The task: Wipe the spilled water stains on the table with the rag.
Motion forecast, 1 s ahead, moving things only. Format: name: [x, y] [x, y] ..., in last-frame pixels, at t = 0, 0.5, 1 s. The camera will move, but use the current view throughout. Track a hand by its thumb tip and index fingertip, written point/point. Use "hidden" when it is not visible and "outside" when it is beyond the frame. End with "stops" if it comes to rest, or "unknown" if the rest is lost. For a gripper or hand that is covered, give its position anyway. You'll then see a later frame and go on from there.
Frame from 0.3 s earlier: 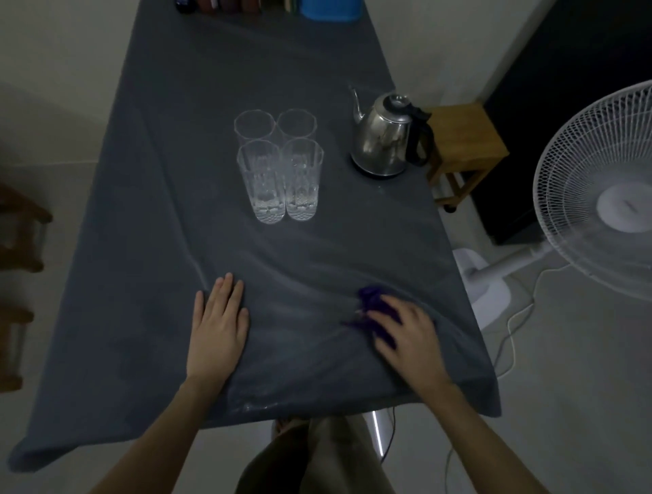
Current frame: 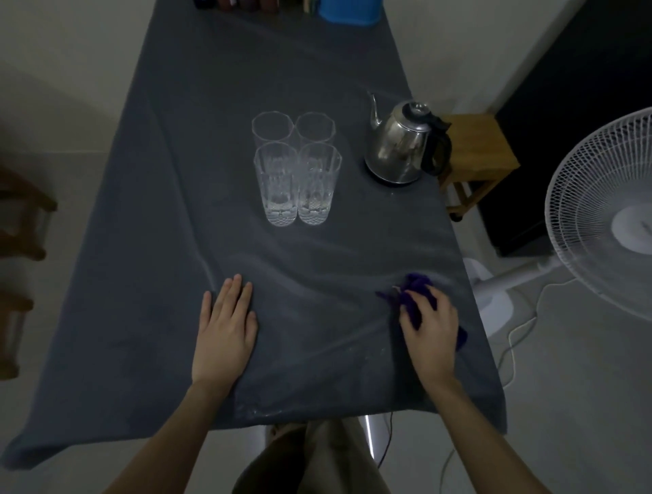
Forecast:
purple rag: [423, 308] [291, 361] [434, 322]
right hand: [403, 314]/[410, 295] [282, 403]/[271, 370] [418, 337]/[426, 317]

